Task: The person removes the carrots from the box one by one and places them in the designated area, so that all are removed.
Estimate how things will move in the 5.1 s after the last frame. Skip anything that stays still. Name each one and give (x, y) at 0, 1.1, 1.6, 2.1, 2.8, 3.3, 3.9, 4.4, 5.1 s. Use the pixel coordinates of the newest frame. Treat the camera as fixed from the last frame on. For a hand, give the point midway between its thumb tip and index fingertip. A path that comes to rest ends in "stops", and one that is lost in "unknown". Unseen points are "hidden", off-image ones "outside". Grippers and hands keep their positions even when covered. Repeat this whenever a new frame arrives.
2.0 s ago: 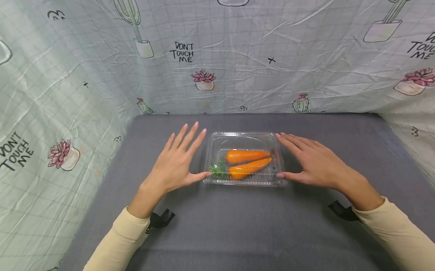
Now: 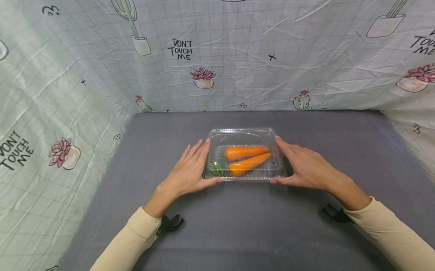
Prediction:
left hand: (214, 160) (215, 157) (215, 156) (214, 157) (209, 158) (207, 159) stops
right hand: (273, 160) (278, 149) (279, 151) (278, 153) (276, 153) (278, 154) (279, 164) (278, 169) (278, 170)

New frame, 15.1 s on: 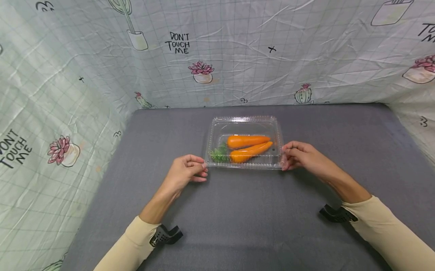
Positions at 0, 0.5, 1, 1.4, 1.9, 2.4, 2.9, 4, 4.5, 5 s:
left hand: (204, 165) (204, 162) (204, 159) (204, 160) (205, 160) (208, 162) (209, 164) (209, 168) (211, 169) (213, 170)

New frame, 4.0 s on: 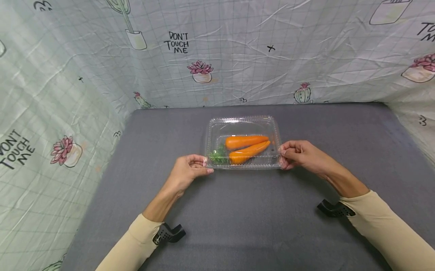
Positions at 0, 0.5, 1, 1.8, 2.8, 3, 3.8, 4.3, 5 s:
clear plastic clamshell box: (242, 143) (240, 143) (242, 144) (242, 145) (244, 148) (244, 148) (244, 149) (245, 149) (245, 157)
left hand: (208, 167) (211, 169) (212, 169) (207, 162) (205, 156) (205, 148) (201, 129) (204, 121) (205, 125)
right hand: (280, 154) (278, 155) (280, 153) (280, 151) (281, 140) (280, 142) (282, 127) (279, 118) (275, 117)

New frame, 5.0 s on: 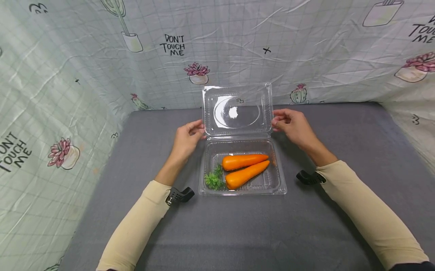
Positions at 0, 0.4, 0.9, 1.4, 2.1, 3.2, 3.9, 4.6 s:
left hand: (202, 126) (202, 129) (197, 130) (197, 143) (201, 152) unknown
right hand: (271, 118) (272, 120) (276, 119) (278, 134) (276, 142) (272, 138) (255, 155) (247, 169)

